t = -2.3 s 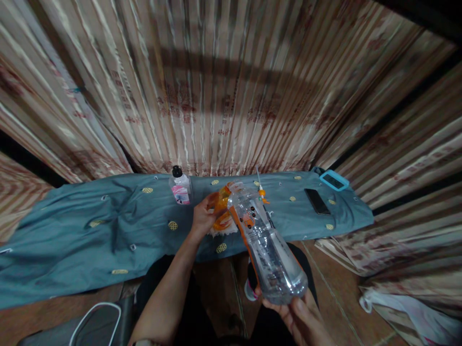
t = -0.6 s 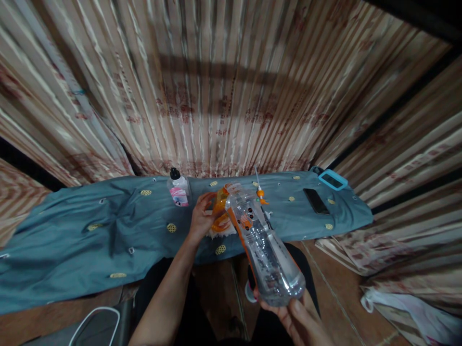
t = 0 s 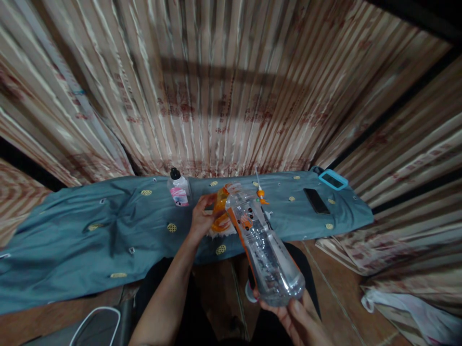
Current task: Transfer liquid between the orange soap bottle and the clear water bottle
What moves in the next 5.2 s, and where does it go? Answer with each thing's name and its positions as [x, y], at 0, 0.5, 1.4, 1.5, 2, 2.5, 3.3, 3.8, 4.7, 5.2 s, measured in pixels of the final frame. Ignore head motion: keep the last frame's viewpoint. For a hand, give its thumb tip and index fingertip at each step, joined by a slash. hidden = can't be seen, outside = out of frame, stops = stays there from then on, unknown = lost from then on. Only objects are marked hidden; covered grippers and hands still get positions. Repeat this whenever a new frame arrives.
left hand: [224, 209]/[218, 197] [224, 209]/[217, 197] [224, 210]/[217, 196] [225, 210]/[217, 196] [224, 210]/[216, 196] [224, 209]/[216, 196] [224, 210]/[216, 195] [224, 210]/[216, 196] [225, 210]/[217, 196] [216, 203]/[218, 198]

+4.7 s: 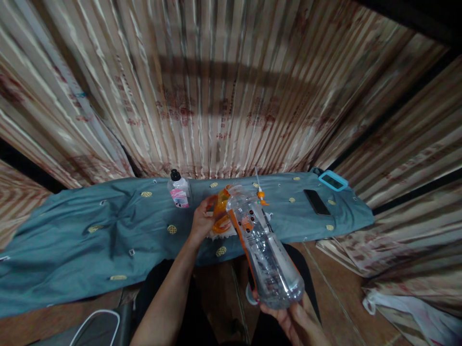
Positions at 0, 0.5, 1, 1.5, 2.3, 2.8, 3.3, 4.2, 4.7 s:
left hand: [225, 211]/[217, 197] [217, 204]/[219, 199] [227, 213]/[218, 198] stops
right hand: [294, 303]/[281, 273] [291, 302]/[280, 273] [291, 305]/[280, 273] [292, 304]/[278, 273] [300, 297]/[280, 273] [291, 287]/[276, 257] [292, 284]/[276, 253] [293, 286]/[277, 260] [293, 285]/[278, 265]

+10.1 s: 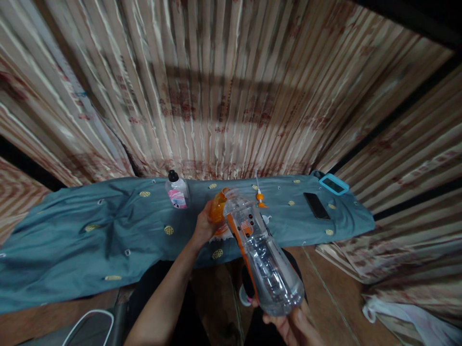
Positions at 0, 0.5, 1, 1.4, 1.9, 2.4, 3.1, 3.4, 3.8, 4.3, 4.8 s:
right hand: [291, 309]/[278, 287] [291, 308]/[278, 288] [292, 309]/[279, 286] [291, 309]/[280, 285] [294, 307]/[281, 284] [293, 307]/[277, 283] [293, 308]/[276, 277] [292, 309]/[279, 288] [292, 309]/[278, 286] [293, 310]/[275, 274] [292, 310]/[272, 270]

